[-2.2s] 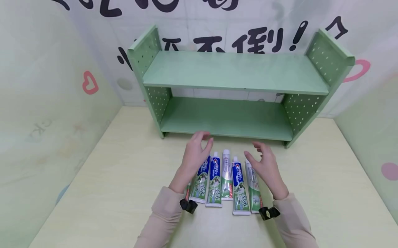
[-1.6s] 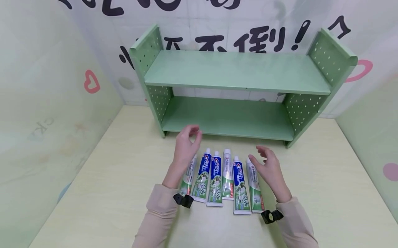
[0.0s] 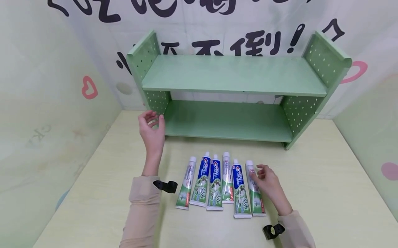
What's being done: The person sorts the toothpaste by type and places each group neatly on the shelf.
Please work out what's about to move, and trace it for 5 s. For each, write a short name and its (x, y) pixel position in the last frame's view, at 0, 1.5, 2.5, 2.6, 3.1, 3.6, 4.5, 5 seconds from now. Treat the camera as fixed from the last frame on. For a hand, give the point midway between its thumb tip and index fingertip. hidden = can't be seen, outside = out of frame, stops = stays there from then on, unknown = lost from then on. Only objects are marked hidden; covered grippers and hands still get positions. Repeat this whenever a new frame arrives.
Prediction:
white and green toothpaste tube: (254, 189) (254, 189) (254, 189) (253, 188) (258, 184) (261, 170) (268, 145) (263, 137)
right hand: (247, 170) (245, 177) (244, 182) (244, 182) (248, 177) (252, 164) (257, 141) (254, 132)

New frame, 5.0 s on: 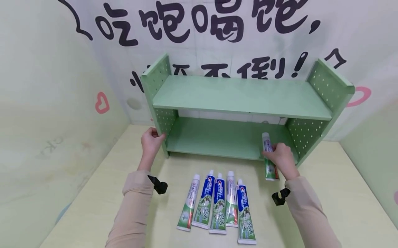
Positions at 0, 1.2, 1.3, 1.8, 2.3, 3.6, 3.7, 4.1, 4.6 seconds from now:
white and green toothpaste tube: (269, 157) (266, 143) (266, 143) (267, 142) stops
right hand: (260, 152) (257, 141) (257, 141) (258, 139) (260, 139) (263, 138) (263, 136) (260, 136) (255, 140)

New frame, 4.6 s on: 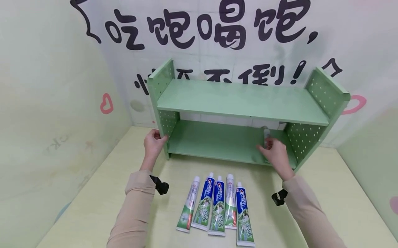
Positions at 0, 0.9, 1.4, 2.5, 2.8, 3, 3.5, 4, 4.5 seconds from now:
blue and green Crest toothpaste tube: (243, 215) (243, 215) (243, 215) (243, 215) (243, 215) (243, 215) (244, 214) (251, 197) (263, 178)
right hand: (255, 144) (245, 162) (239, 180) (233, 200) (233, 203) (233, 202) (234, 201) (241, 183) (253, 165)

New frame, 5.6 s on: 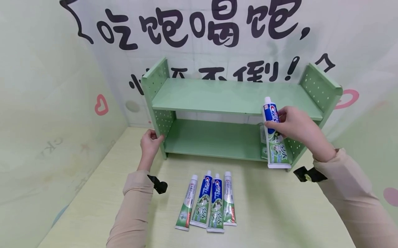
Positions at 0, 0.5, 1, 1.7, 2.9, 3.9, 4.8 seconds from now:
blue and green Crest toothpaste tube: (275, 134) (280, 113) (283, 106) (285, 99) stops
right hand: (263, 121) (269, 103) (273, 99) (274, 95) (273, 90) (250, 107) (240, 150)

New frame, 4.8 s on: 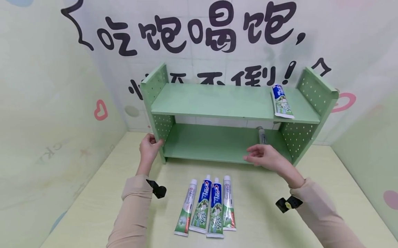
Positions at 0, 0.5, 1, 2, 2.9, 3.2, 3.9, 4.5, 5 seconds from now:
white and green toothpaste tube: (228, 203) (228, 203) (228, 203) (228, 203) (227, 203) (229, 200) (236, 187) (240, 171) (238, 159)
right hand: (239, 154) (231, 169) (225, 182) (221, 193) (219, 194) (222, 191) (229, 177) (232, 162) (232, 151)

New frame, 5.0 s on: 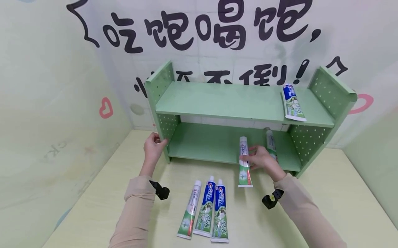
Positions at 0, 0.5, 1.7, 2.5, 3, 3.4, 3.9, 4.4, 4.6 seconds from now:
white and green toothpaste tube: (244, 162) (243, 149) (240, 143) (243, 144) stops
right hand: (238, 153) (237, 141) (234, 136) (236, 139) (239, 136) (236, 134) (233, 137) (230, 142) (229, 144)

